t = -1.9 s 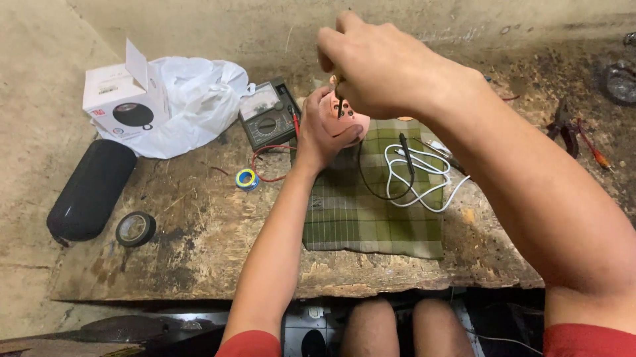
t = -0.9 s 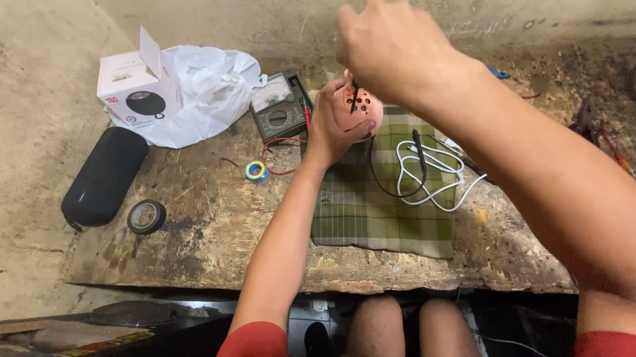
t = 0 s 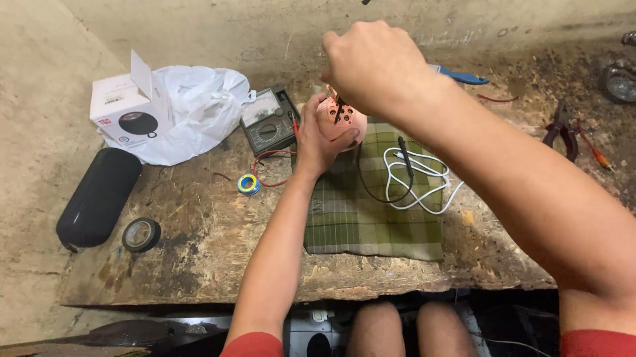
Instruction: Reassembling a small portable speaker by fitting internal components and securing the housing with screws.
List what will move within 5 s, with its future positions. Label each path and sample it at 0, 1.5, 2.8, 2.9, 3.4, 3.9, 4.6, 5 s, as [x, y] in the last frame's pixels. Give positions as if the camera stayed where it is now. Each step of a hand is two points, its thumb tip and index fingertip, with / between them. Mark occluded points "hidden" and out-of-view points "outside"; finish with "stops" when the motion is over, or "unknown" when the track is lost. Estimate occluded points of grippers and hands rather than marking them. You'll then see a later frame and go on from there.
yellow and black screwdriver: [340, 104] [343, 101] [345, 103] [339, 107] [339, 111] [338, 102] [329, 113] [336, 104]
right hand: [322, 76]/[344, 54] [333, 87]/[353, 61] [328, 74]/[354, 53] [342, 85]/[336, 62] [336, 64]/[340, 64] [337, 61]/[345, 57] [326, 79]/[325, 54] [336, 57]/[345, 52]

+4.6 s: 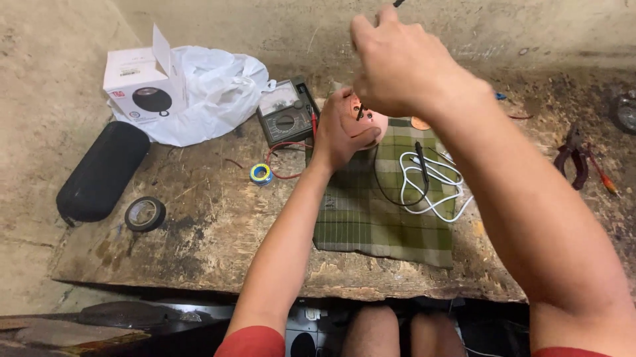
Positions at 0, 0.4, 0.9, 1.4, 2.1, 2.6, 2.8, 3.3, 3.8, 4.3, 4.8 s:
yellow and black screwdriver: [362, 107] [370, 99] [363, 108] [363, 97] [371, 96] [395, 83] [404, 79] [405, 92] [406, 95] [406, 91] [393, 92]
left hand: [377, 129]/[351, 90] [377, 133]/[355, 94] [378, 135]/[356, 94] [373, 130]/[347, 91] [375, 131]/[351, 90] [375, 131]/[349, 91] [379, 133]/[351, 86] [261, 136]/[253, 125] [209, 186]/[208, 187] [367, 115]/[368, 111] [378, 113]/[379, 112]
right hand: [366, 72]/[366, 47] [379, 51]/[386, 48] [366, 71]/[365, 62] [366, 74]/[369, 54] [366, 82]/[385, 62] [438, 46]/[443, 72] [412, 85]/[413, 86] [416, 104]/[416, 102] [415, 106]/[416, 104] [415, 102]/[418, 99] [403, 103]/[411, 94]

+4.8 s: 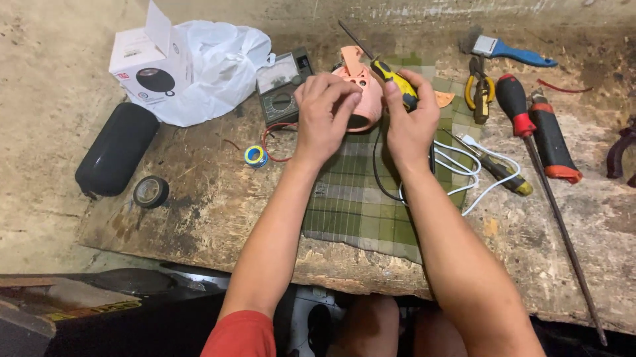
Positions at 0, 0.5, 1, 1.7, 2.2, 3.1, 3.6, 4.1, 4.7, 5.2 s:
yellow and black screwdriver: [381, 68] [375, 68] [377, 67] [406, 64] outside [346, 49] [346, 50] [335, 56] [332, 57] [342, 54]
left hand: [358, 95]/[359, 93] [358, 100]/[357, 100] [360, 106]/[357, 103] [356, 107]/[342, 66] [363, 103]/[345, 75] [362, 103]/[354, 75] stops
right hand: [392, 81]/[404, 69] [386, 83]/[400, 69] [388, 81]/[401, 67] [410, 79]/[434, 70] outside [358, 27]/outside [356, 25]/outside [347, 44]/outside [345, 51]/[319, 3] [366, 22]/outside

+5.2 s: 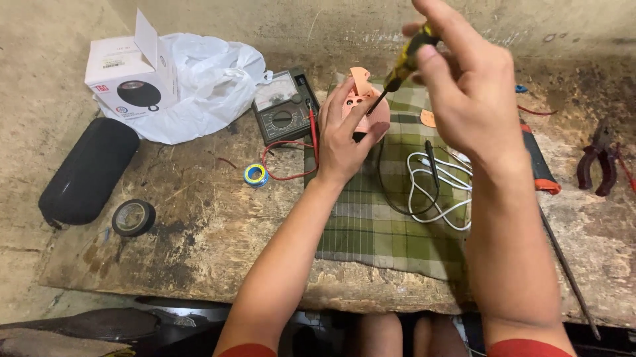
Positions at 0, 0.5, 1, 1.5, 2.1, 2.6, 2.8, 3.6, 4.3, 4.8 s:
yellow and black screwdriver: [397, 76] [379, 77] [384, 74] [381, 70] [381, 74] [380, 70] [380, 69] [390, 69] stops
right hand: [426, 48]/outside [402, 15]/[395, 20] [389, 21]/[400, 31] [391, 27]/[383, 2] [376, 31]/[382, 0] [387, 27]/[381, 9] [402, 31]/outside [376, 28]/outside [400, 23]/outside [383, 24]/outside

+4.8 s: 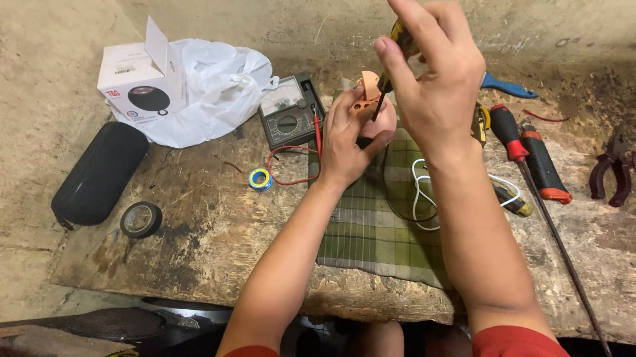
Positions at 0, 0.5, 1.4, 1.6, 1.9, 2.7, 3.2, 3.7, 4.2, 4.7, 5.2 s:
round pink speaker: [372, 116] [371, 115] [370, 114] [371, 115] [368, 116] [372, 116] [368, 115] [366, 118] [367, 117] [360, 113] [353, 117]
yellow and black screwdriver: [387, 80] [380, 81] [381, 81] [388, 83] [381, 88] [384, 83] [391, 81] [396, 80] [401, 79] [233, 166] [203, 183]
left hand: [389, 131]/[382, 103] [390, 131]/[374, 105] [388, 132]/[378, 102] [387, 132]/[376, 100] [387, 133]/[378, 103] [389, 131]/[378, 104] [388, 131]/[375, 102] [387, 132]/[376, 103] [391, 136]/[371, 97] [378, 134]/[346, 91] [367, 131]/[341, 94]
right hand: [384, 35]/outside [392, 44]/[377, 11] [393, 40]/[382, 9] [387, 24]/[398, 6] [382, 39]/[397, 26] [397, 45]/[387, 39] unknown

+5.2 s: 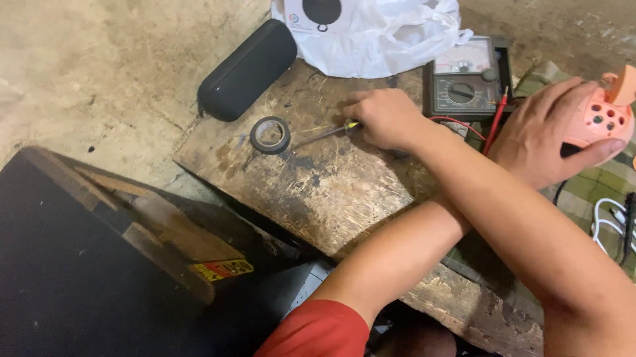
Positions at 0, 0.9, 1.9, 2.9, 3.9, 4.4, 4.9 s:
round pink speaker: [597, 123] [621, 146] [619, 157] [606, 161] [601, 159] [597, 160] [611, 155]
yellow and black screwdriver: [352, 126] outside outside outside outside outside outside
left hand: [614, 148]/[596, 86] [630, 183]/outside outside outside/[628, 108] outside/[621, 111] outside/[620, 114] [628, 98]/[603, 106]
right hand: [350, 132]/[338, 122] outside outside [628, 142]/outside [628, 142]/[635, 138] [625, 138]/outside outside

